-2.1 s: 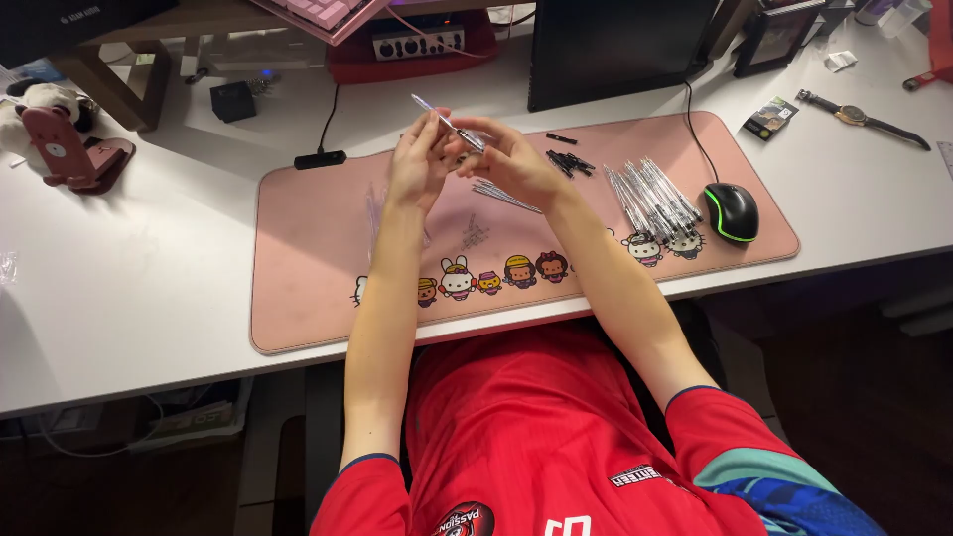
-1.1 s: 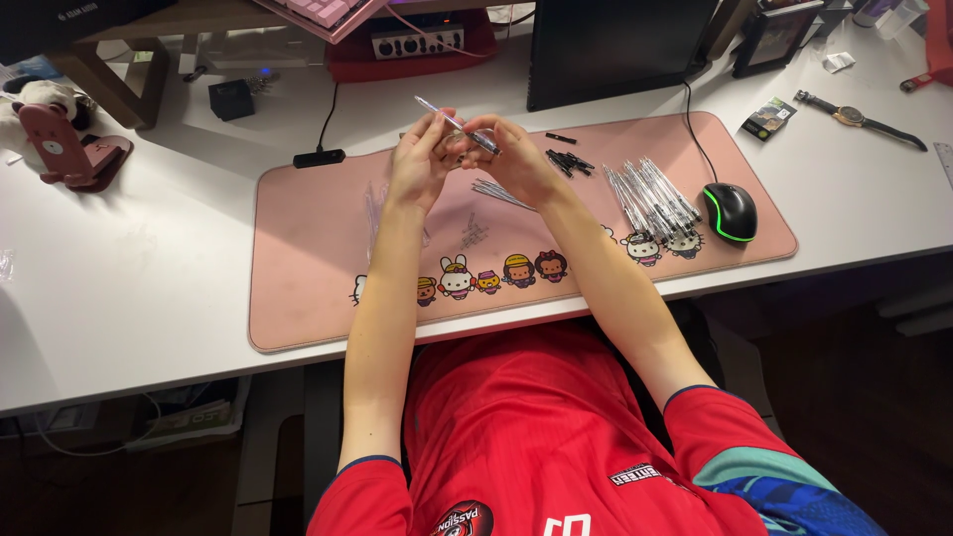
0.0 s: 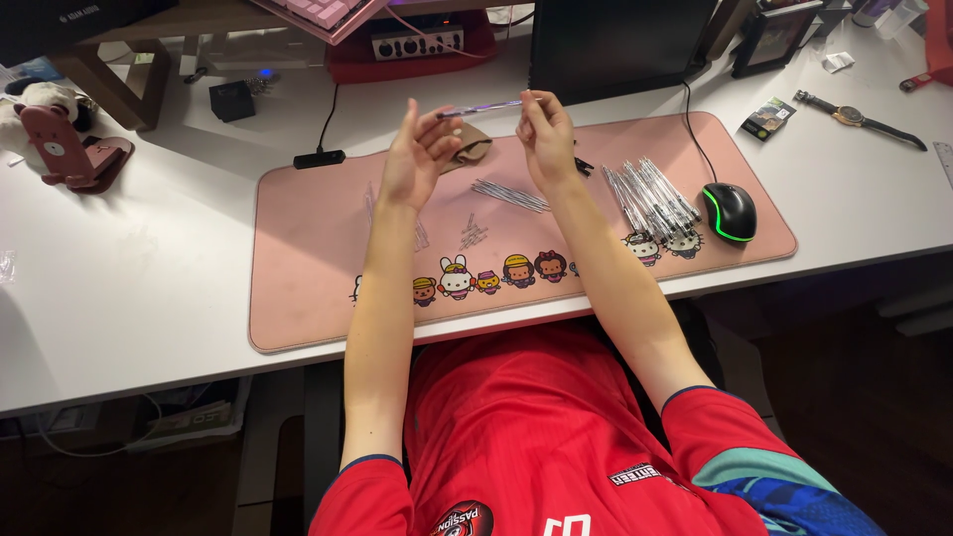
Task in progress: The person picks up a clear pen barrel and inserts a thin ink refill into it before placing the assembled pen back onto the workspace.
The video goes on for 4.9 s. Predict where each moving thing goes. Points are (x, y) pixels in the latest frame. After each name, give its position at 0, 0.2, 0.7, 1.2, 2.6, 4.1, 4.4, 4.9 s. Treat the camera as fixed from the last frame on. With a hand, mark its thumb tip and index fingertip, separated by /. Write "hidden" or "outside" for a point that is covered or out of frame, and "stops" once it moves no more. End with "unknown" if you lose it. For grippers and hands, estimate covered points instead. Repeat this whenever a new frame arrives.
assembled clear pen with black tip: (482, 109) (455, 108) (488, 140) (483, 111) (465, 132) (455, 129) (459, 113) (459, 138)
left hand: (411, 102)/(451, 109) (441, 119)/(445, 100) (484, 143)/(505, 147) (427, 108)/(451, 114) (442, 117)/(457, 117) (432, 115)/(446, 118) (436, 113)/(444, 107) (450, 120)/(465, 118)
right hand: (525, 95)/(525, 100) (500, 111)/(506, 113) (509, 101)/(489, 102) (531, 94)/(528, 97) (517, 156)/(458, 122) (501, 133)/(459, 120) (513, 104)/(485, 98) (492, 117)/(476, 109)

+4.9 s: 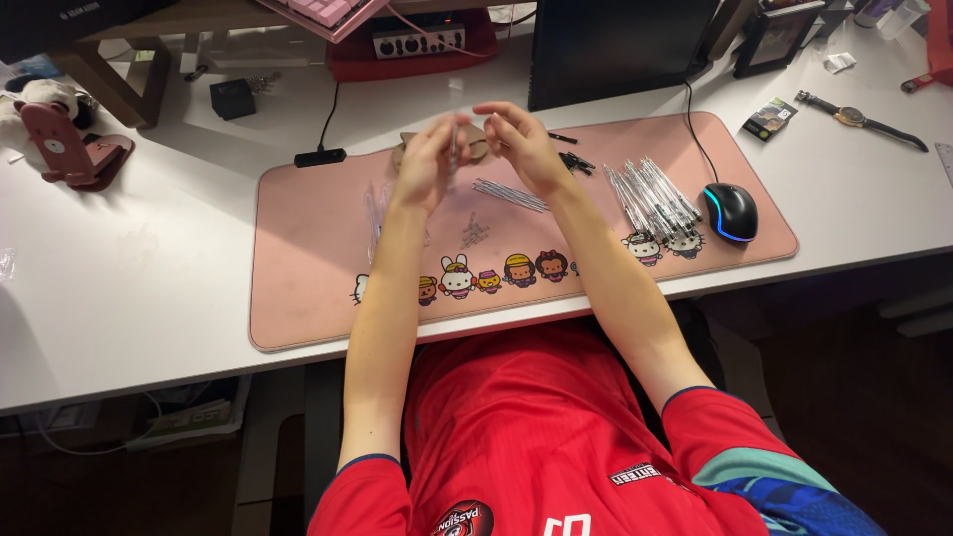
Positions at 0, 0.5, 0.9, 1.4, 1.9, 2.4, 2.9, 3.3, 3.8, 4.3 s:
assembled clear pen with black tip: (460, 137) (485, 122) (509, 104) (635, 150) hidden hidden hidden hidden hidden hidden
brown cloth: (460, 147) (460, 147) (460, 147) (460, 147) (460, 147) (423, 149) (455, 120) (481, 97) (485, 95) (470, 94)
clear pen barrel: hidden hidden hidden hidden hidden hidden (415, 108) (461, 104) (476, 108) (480, 96)
left hand: (451, 119)/(466, 117) (460, 129)/(474, 123) (471, 136)/(476, 126) (410, 116)/(415, 115) (359, 200)/(344, 206) (354, 201)/(353, 212) (415, 127)/(417, 104) (458, 119)/(451, 116) (463, 128)/(458, 129) (476, 127)/(463, 124)
right hand: (493, 116)/(477, 107) (512, 100)/(505, 102) (515, 97)/(511, 100) (637, 155)/(644, 170) (608, 177)/(613, 159) (422, 158)/(424, 139) (462, 109)/(457, 103) (470, 110)/(468, 96) (485, 96)/(476, 92) (473, 101)/(470, 97)

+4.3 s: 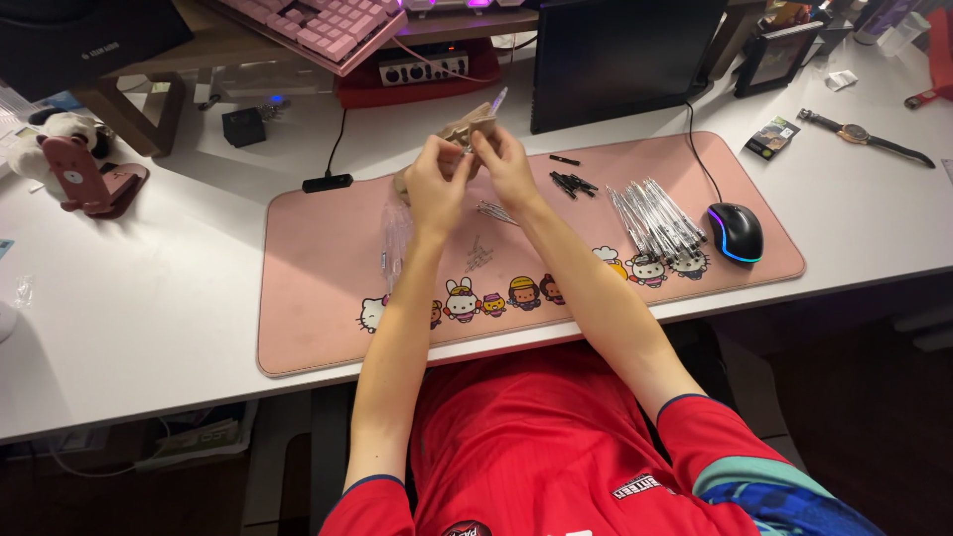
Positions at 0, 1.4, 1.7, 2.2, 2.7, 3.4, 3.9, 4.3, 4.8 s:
clear pen barrel: (478, 127) (480, 144) (469, 132) (491, 145) (482, 148) (427, 142) (470, 152) stops
left hand: (474, 156)/(462, 154) (488, 161)/(474, 166) (473, 156)/(461, 158) (484, 166)/(486, 162) (468, 160)/(469, 153) (422, 140)/(430, 135) (471, 157)/(469, 162) (469, 156)/(482, 172) (470, 154)/(478, 165)
right hand: (472, 131)/(469, 127) (497, 114)/(486, 111) (471, 130)/(463, 128) (511, 116)/(501, 116) (510, 117)/(509, 112) (476, 128)/(476, 123) (473, 127)/(470, 119) stops

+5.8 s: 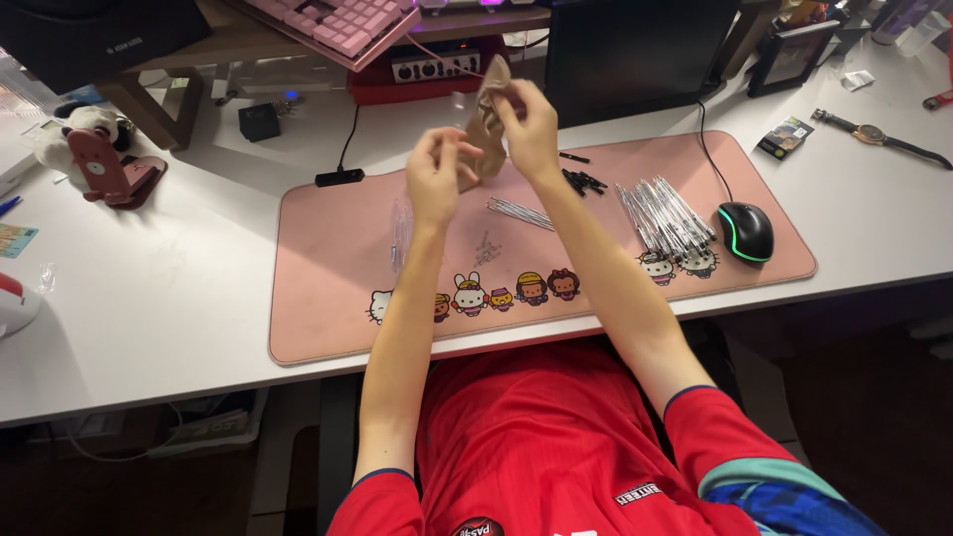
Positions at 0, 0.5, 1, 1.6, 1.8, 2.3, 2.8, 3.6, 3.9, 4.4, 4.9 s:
brown cloth: (487, 124) (451, 168) (456, 155) stops
clear pen barrel: (459, 131) (421, 129) (408, 132) (427, 126) (461, 167) (499, 173) (499, 173) (497, 172) (493, 173) (477, 166) (469, 173)
tiny metal spring: hidden hidden (484, 226) (501, 188) (507, 174) (523, 137) (522, 141) (518, 141) hidden hidden hidden
left hand: (453, 130)/(465, 140) (416, 126)/(431, 128) (402, 126)/(411, 123) (429, 125)/(437, 124) (461, 139)/(468, 139) (498, 170)/(509, 176) (500, 173)/(508, 183) (498, 168)/(509, 177) (495, 167)/(506, 173) (478, 158)/(485, 156) (472, 175)/(470, 173)
right hand: (494, 92)/(490, 89) (458, 150)/(453, 148) (482, 226)/(482, 225) (488, 168)/(488, 167) (520, 140)/(506, 113) (539, 126)/(542, 124) (529, 131)/(530, 132) (524, 135)/(516, 137) (522, 139)/(513, 135) (517, 193)/(517, 188) (513, 200)/(519, 194)

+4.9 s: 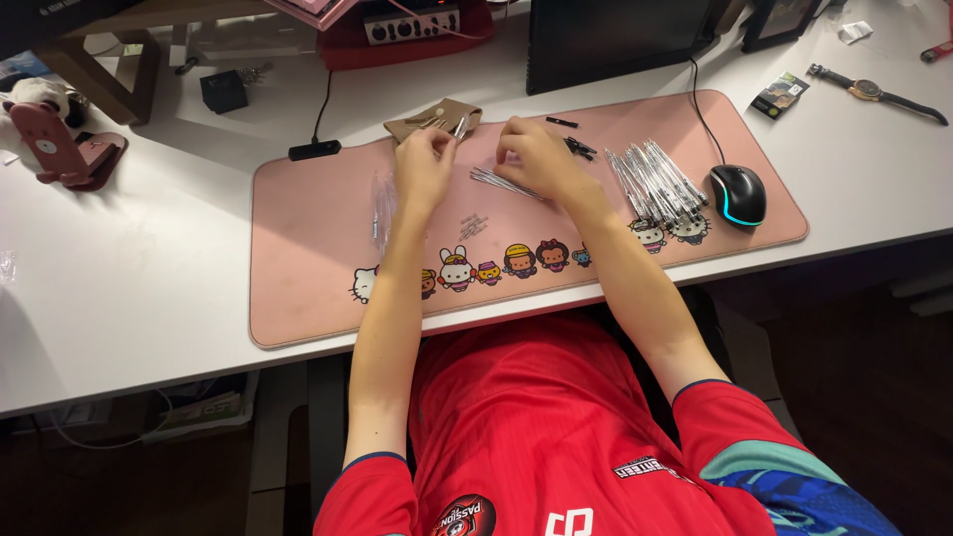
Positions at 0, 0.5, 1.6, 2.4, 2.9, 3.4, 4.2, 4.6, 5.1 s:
brown cloth: (432, 119) (432, 119) (432, 119) (431, 98) (446, 85) (450, 90) (459, 93) stops
clear pen barrel: (451, 143) (453, 157) (448, 182) stops
thin ink refill: hidden (508, 174) (395, 78) (410, 84) (452, 122) (453, 118) (451, 110) (439, 106) (433, 106)
left hand: (455, 145)/(453, 142) (455, 161)/(449, 159) (401, 107)/(414, 107) (419, 105)/(420, 104) (453, 128)/(455, 129) (449, 123)/(452, 127) (438, 115)/(446, 125) (429, 112)/(431, 99) (431, 107)/(433, 99)
right hand: (499, 170)/(505, 164) (503, 168)/(508, 163) (426, 70)/(422, 64) (444, 93)/(443, 79) (445, 97)/(440, 90) (455, 94)/(450, 100) (469, 84)/(461, 80) (456, 98)/(453, 82) (468, 88)/(463, 79)

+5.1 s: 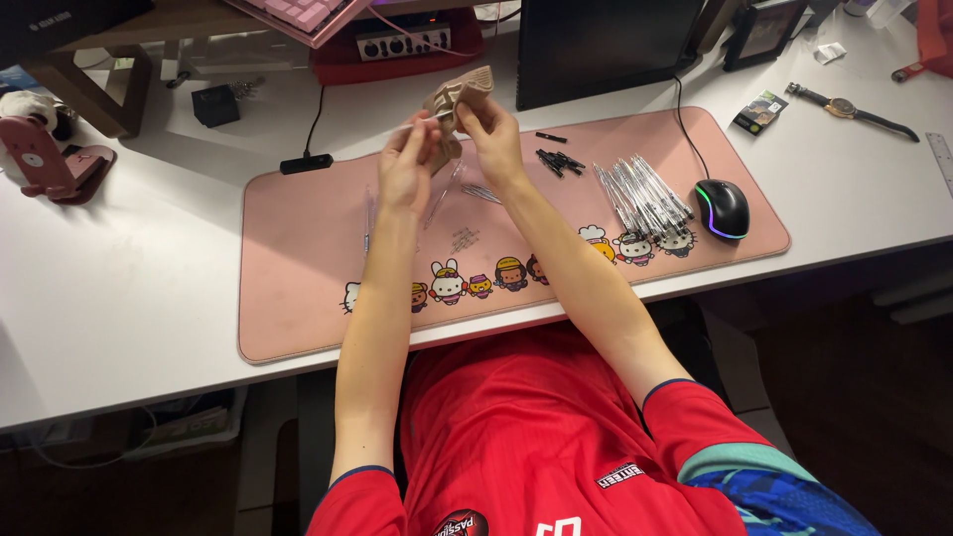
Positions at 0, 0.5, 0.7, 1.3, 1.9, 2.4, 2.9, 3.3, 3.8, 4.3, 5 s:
brown cloth: (453, 107) (452, 109) (453, 104) (450, 105) (448, 109) (449, 112) (454, 105) (455, 103) (456, 103) (449, 100) (433, 145)
thin ink refill: (424, 122) (397, 123) (433, 109) (449, 129) (450, 130) (454, 129) (456, 124) (456, 122) (457, 122) (446, 117) (414, 108)
left hand: (422, 123)/(425, 115) (396, 115)/(409, 125) (432, 119)/(439, 134) (447, 134)/(448, 137) (451, 134)/(450, 139) (449, 136)/(450, 144) (448, 135)/(450, 144) (446, 136)/(448, 145) (446, 136)/(447, 145) (437, 136)/(441, 142) (413, 127)/(417, 131)
right hand: (459, 105)/(454, 96) (462, 100)/(457, 93) (457, 107)/(451, 94) (454, 106)/(451, 108) (453, 109)/(449, 116) (461, 101)/(462, 113) (468, 98)/(461, 102) (467, 98)/(463, 98) (469, 98)/(465, 98) (456, 82)/(453, 86) (434, 133)/(428, 118)

